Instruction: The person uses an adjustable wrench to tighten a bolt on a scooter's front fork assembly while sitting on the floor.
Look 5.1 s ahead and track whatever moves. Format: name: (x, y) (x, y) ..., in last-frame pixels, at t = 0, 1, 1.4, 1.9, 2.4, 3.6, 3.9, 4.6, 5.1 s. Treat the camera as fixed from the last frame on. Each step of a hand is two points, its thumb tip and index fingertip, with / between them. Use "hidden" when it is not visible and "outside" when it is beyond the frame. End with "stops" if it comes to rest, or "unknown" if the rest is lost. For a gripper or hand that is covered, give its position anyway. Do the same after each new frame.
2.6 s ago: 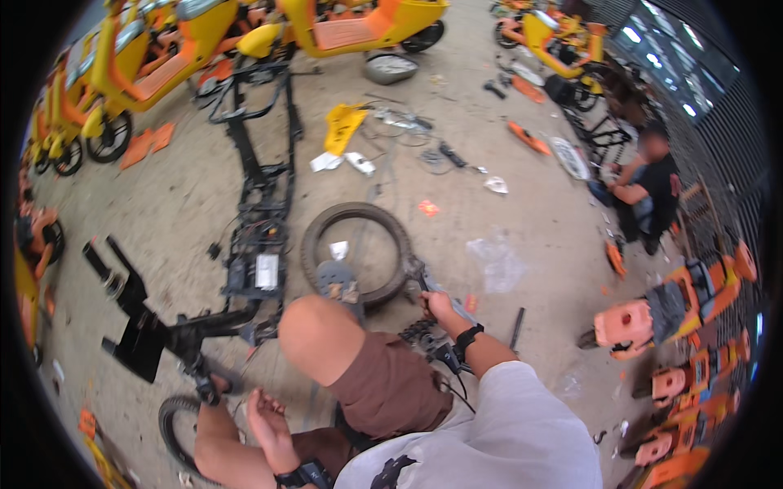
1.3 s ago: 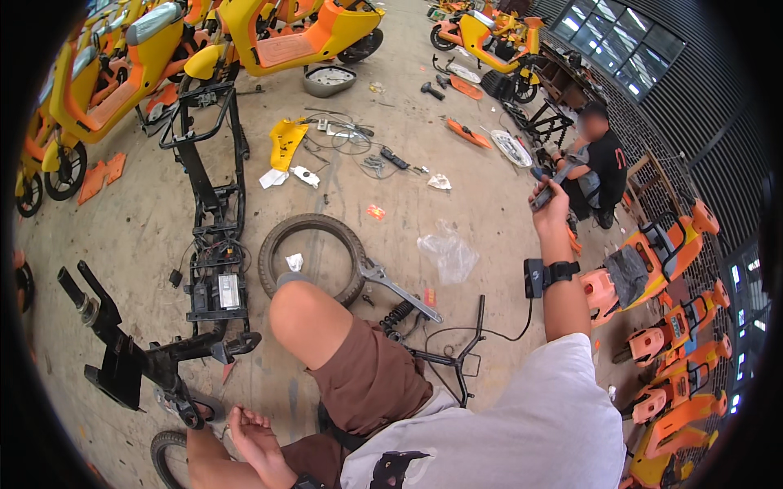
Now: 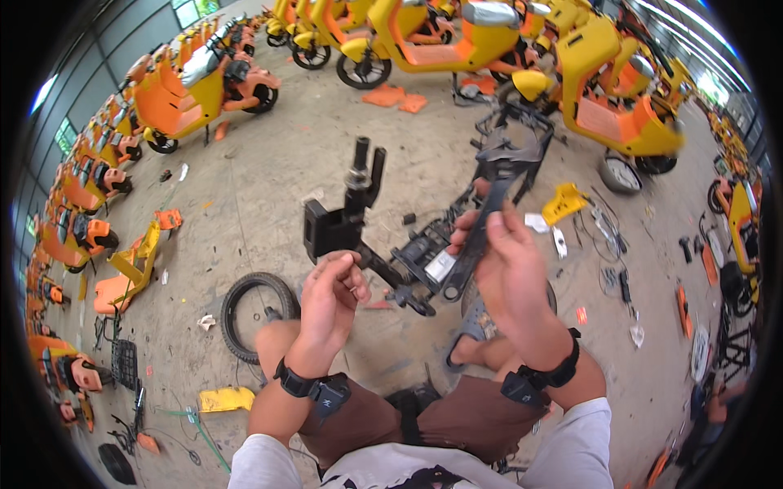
black adjustable wrench: (481, 229) (418, 195) (408, 200) (414, 211) (416, 208) (390, 230) (402, 226) (397, 217) (413, 219)
left hand: (342, 257)/(352, 257) (344, 227)/(320, 217) (342, 224)/(322, 216) (344, 223)/(323, 216) (342, 222)/(322, 216) (337, 223)/(316, 216) (336, 223)/(318, 214) (308, 214)/(292, 210) (305, 215)/(292, 211)
right hand: (497, 213)/(478, 186) (412, 200)/(418, 186) (400, 204)/(404, 206) (399, 202)/(408, 219) (401, 200)/(413, 217) (378, 212)/(377, 228) (385, 210)/(383, 221) (391, 206)/(382, 200) (406, 206)/(401, 204)

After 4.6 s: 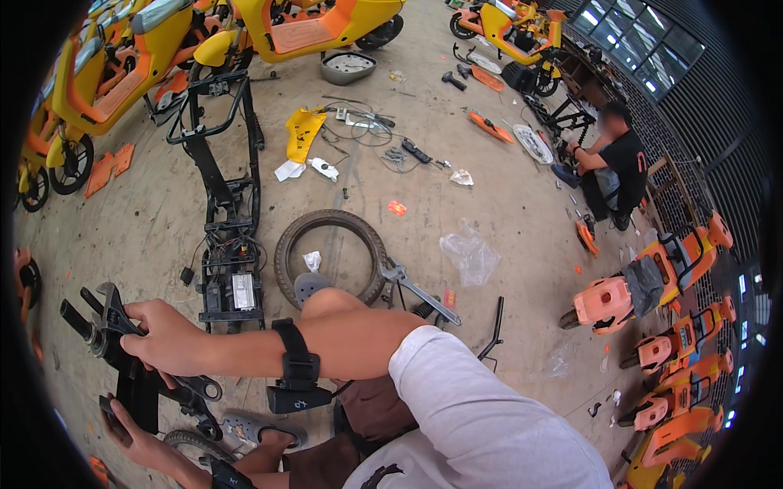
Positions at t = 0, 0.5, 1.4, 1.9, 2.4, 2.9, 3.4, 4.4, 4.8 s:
black adjustable wrench: (144, 342) (157, 325) (172, 346) (146, 357) (179, 340) (167, 312) (153, 328) (151, 326) (150, 336)
left hand: (111, 401)/(105, 403) (111, 403)/(106, 404) (160, 387)/(181, 372) (174, 371)/(168, 359) (215, 367)/(202, 349) (126, 412)/(116, 401) (125, 412)/(120, 398) (127, 415)/(122, 403) (127, 417)/(121, 405)
right hand: (130, 342)/(122, 341) (140, 323)/(138, 321) (145, 312)/(142, 317) (150, 363)/(146, 356) (195, 347)/(185, 329) (181, 334)/(166, 299) (168, 346)/(158, 316) (167, 340)/(153, 315) (162, 348)/(145, 325)

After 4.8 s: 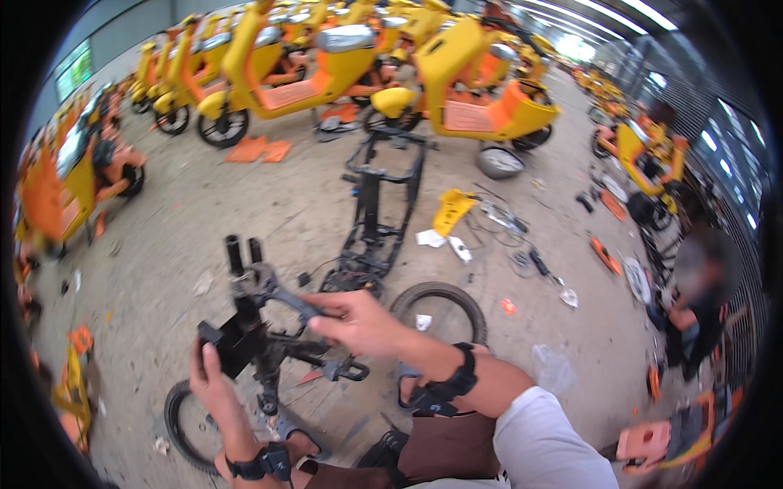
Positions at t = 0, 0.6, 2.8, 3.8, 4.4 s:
black adjustable wrench: (303, 308) (300, 317) (300, 293) (370, 306) (360, 297)
left hand: (206, 347)/(203, 334) (200, 342)/(197, 330) (178, 286)/(175, 272) outside/(449, 480) outside/(516, 455)
right hand: (314, 323)/(300, 298) (306, 335)/(290, 306) (300, 314)/(294, 266) (352, 287)/(346, 292) (350, 281)/(343, 284)

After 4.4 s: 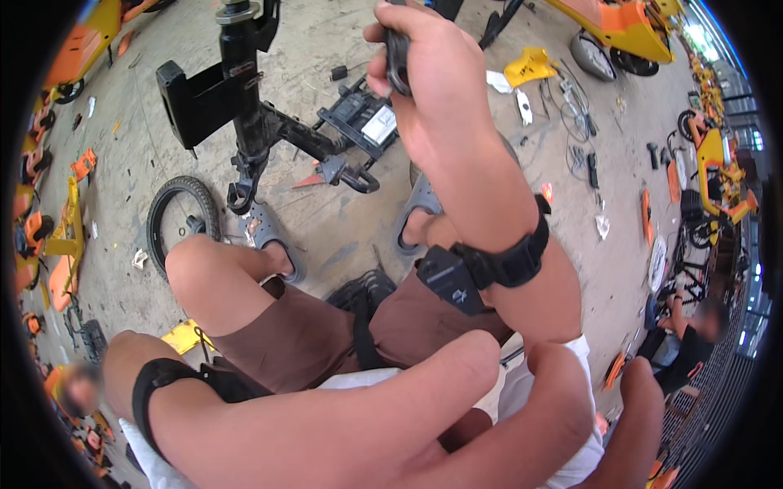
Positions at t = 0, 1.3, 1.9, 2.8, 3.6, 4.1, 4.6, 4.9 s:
black adjustable wrench: (398, 46) (359, 27) (369, 17) (390, 38) (401, 36) stops
left hand: outside/(577, 434) (539, 415)/(599, 453) (239, 215)/(252, 216) unknown
right hand: (389, 16)/(376, 21) (348, 31)/(340, 32) (356, 19)/(363, 4) (383, 29)/(374, 32) (396, 31)/(387, 25) (401, 27)/(391, 30) stops

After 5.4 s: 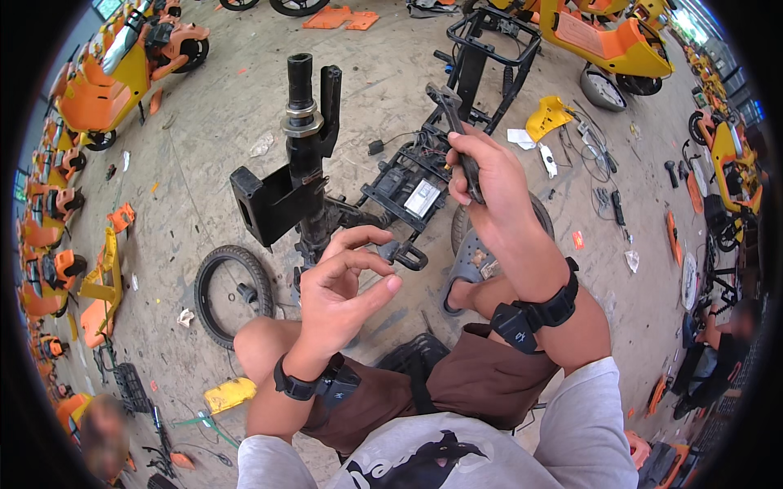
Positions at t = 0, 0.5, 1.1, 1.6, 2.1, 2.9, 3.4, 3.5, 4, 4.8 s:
black adjustable wrench: (461, 143) (453, 147) (443, 121) (457, 132) (407, 161) (380, 171) (395, 150) (384, 155) (363, 173) (404, 198)
left hand: (397, 287)/(389, 268) (380, 286)/(376, 271) (380, 288)/(370, 293) (391, 284)/(393, 274) (261, 263)/(221, 244) (255, 190)/(246, 170) (261, 187)/(253, 172) (263, 187)/(254, 173) (265, 183)/(254, 170) (266, 181)/(257, 169)
right hand: (460, 135)/(448, 134) (447, 139)/(441, 133) (437, 132)/(433, 112) (449, 137)/(453, 115) (426, 183)/(403, 149) (389, 189)/(375, 155) (399, 170)/(385, 141) (392, 178)/(380, 148) (360, 193)/(361, 157) (405, 213)/(391, 187)

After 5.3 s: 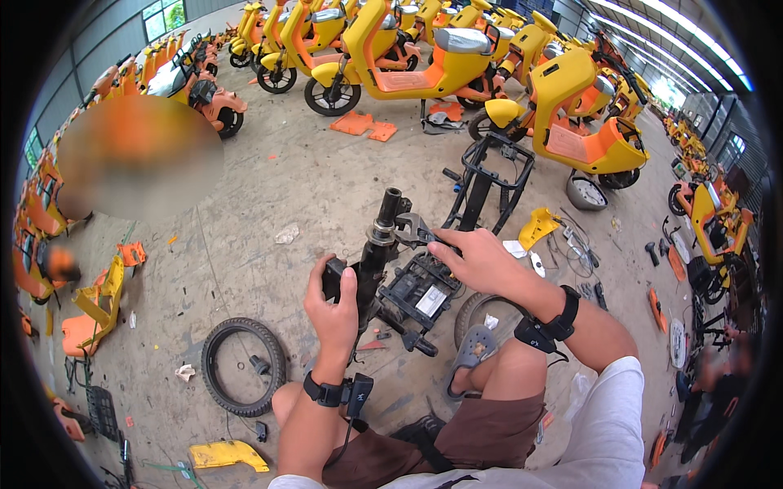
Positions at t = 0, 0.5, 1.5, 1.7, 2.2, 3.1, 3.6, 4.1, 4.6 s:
black adjustable wrench: (453, 247) (450, 248) (445, 258) (442, 263) (459, 260) (438, 257) (439, 258) (436, 247) (457, 253)
right hand: (435, 247)/(435, 239) (432, 249)/(440, 248) (419, 250)/(438, 263) (413, 252)/(432, 274) (437, 262)/(433, 247) (418, 256)/(421, 264) (420, 256)/(420, 255) (427, 250)/(424, 244) (438, 258)/(436, 238)

